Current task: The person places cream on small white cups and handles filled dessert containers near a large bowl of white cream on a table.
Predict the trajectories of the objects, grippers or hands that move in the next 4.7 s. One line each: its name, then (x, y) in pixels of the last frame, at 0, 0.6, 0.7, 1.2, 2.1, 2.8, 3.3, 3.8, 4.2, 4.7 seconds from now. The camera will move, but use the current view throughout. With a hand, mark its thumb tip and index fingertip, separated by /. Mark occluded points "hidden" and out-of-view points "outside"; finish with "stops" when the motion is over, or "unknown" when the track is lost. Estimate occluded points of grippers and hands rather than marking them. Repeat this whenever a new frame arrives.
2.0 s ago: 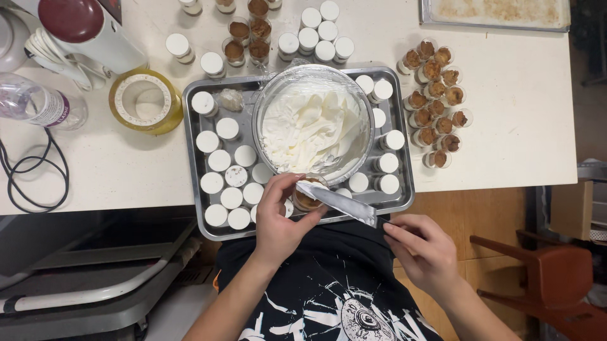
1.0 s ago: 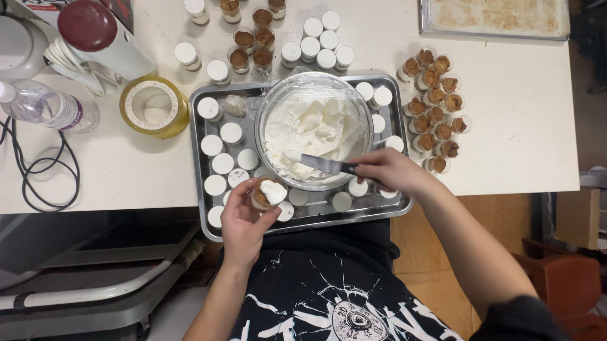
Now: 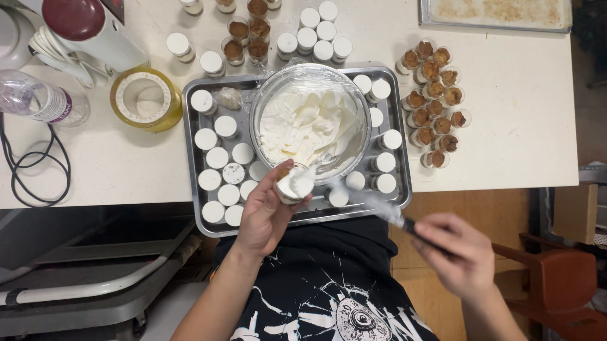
small clear dessert cup: (294, 185) (302, 198) (304, 203) (300, 218) (303, 230) (302, 220) (298, 215) (279, 203) (287, 201) (287, 197)
metal spatula with black handle: (396, 219) (386, 224) (380, 223) (381, 227) (394, 238) (380, 229) (381, 234) (375, 230) (347, 225) (342, 230)
left hand: (268, 192)/(291, 163) (274, 185)/(309, 176) (275, 185)/(311, 182) (277, 189)/(313, 198) (287, 196)/(318, 214) (275, 201)/(304, 199) (271, 198)/(303, 197) (251, 190)/(284, 189) (256, 194)/(281, 182) (255, 195)/(277, 180)
right hand: (412, 239)/(413, 223) (411, 243)/(410, 229) (409, 241)/(405, 228) (413, 247)/(406, 235) (431, 253)/(420, 243) (409, 250)/(403, 237) (410, 254)/(404, 241) (406, 258)/(399, 235) (371, 256)/(366, 231) (365, 265)/(360, 241)

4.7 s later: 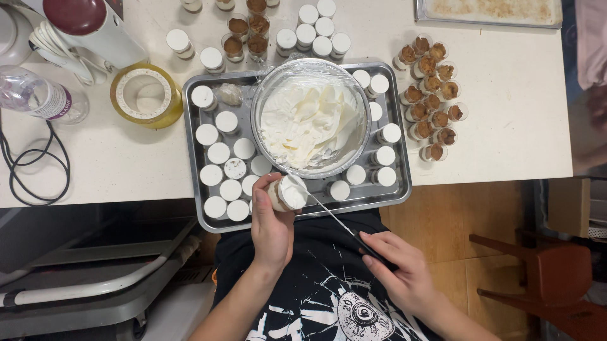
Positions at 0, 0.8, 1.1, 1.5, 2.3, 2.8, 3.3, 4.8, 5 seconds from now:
small clear dessert cup: (288, 193) (288, 196) (279, 195) (295, 203) (287, 221) (282, 213) (282, 202) (275, 210) (278, 213)
metal spatula with black handle: (343, 225) (344, 224) (355, 220) (333, 246) (350, 225) (337, 254) (356, 176) (377, 168) (370, 183)
left hand: (256, 192)/(278, 177) (262, 184)/(298, 192) (254, 182)/(287, 188) (269, 186)/(295, 194) (279, 191)/(300, 217) (270, 189)/(289, 208) (258, 186)/(282, 188) (251, 189)/(281, 199) (255, 190)/(285, 200)
right hand: (367, 260)/(362, 236) (368, 256)/(364, 239) (381, 257)/(377, 236) (370, 272)/(360, 251) (381, 251)/(374, 235) (374, 275)/(361, 256) (369, 210)/(366, 187) (409, 182)/(402, 172) (402, 188)/(387, 182)

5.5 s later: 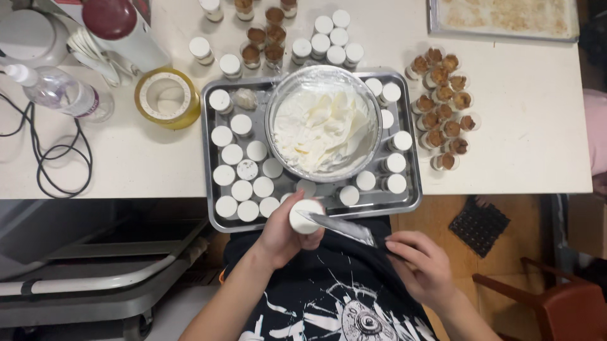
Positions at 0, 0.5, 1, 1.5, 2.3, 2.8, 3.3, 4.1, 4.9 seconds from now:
small clear dessert cup: (305, 217) (302, 209) (307, 211) (297, 207) (302, 195) (300, 189) (300, 187) (299, 187) (290, 191)
metal spatula with black handle: (363, 235) (370, 217) (354, 237) (380, 181) (361, 206) (340, 209) (338, 216) (355, 216) (378, 167)
left hand: (300, 189)/(319, 213) (293, 180)/(308, 204) (296, 183)/(311, 200) (285, 183)/(303, 197) (277, 181)/(301, 183) (270, 181)/(292, 176) (275, 181)/(293, 175) (275, 185)/(291, 178) (268, 188)/(283, 182)
right hand: (390, 254)/(389, 240) (400, 247)/(400, 228) (393, 259)/(384, 241) (397, 207)/(396, 191) (390, 254)/(385, 229) (367, 251)/(360, 224) (365, 255)/(358, 229) (392, 241)/(376, 222) (401, 161)/(397, 167)

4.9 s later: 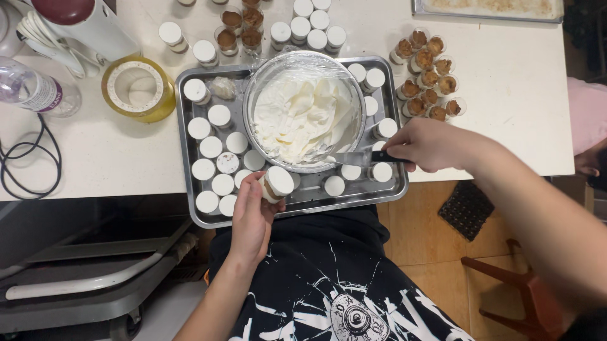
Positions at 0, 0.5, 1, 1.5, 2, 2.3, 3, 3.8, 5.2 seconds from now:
small clear dessert cup: (276, 184) (282, 185) (291, 185) (289, 186) (283, 183) (253, 178) (278, 179) (279, 183) (307, 214)
metal spatula with black handle: (365, 157) (356, 186) (338, 205) (345, 204) (336, 204) (353, 209) (332, 206) (349, 193) (382, 219)
left hand: (253, 181)/(268, 175) (253, 177)/(282, 174) (264, 175)/(292, 180) (261, 177)/(289, 172) (257, 174)/(290, 178) (228, 173)/(262, 170) (252, 179)/(265, 164) (252, 179)/(275, 167) (310, 225)/(304, 198)
right hand: (388, 151)/(384, 157) (384, 214)/(378, 194) (364, 233)/(365, 213) (371, 232)/(373, 211) (361, 233)/(363, 213) (376, 239)/(376, 220) (356, 240)/(351, 214) (378, 221)/(366, 202) (393, 255)/(395, 236)

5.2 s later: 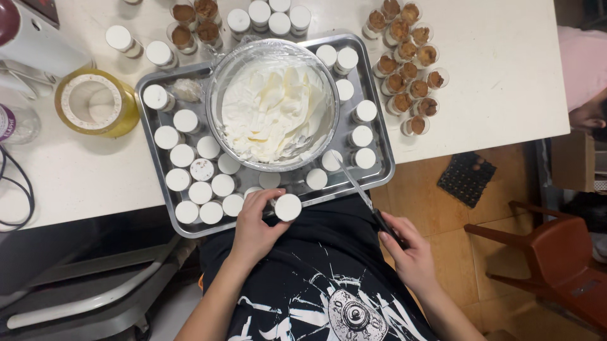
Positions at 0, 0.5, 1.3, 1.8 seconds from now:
small clear dessert cup: (286, 207) (271, 194) (252, 193) (265, 197)
metal spatula with black handle: (367, 201) (354, 160) (351, 162) (351, 204)
left hand: (291, 218)/(281, 191) (281, 214)/(266, 183) (225, 193)/(252, 179) (236, 177)/(275, 191)
right hand: (381, 237)/(381, 216) (382, 185)/(375, 165) (386, 168)/(370, 158) (381, 223)/(380, 212)

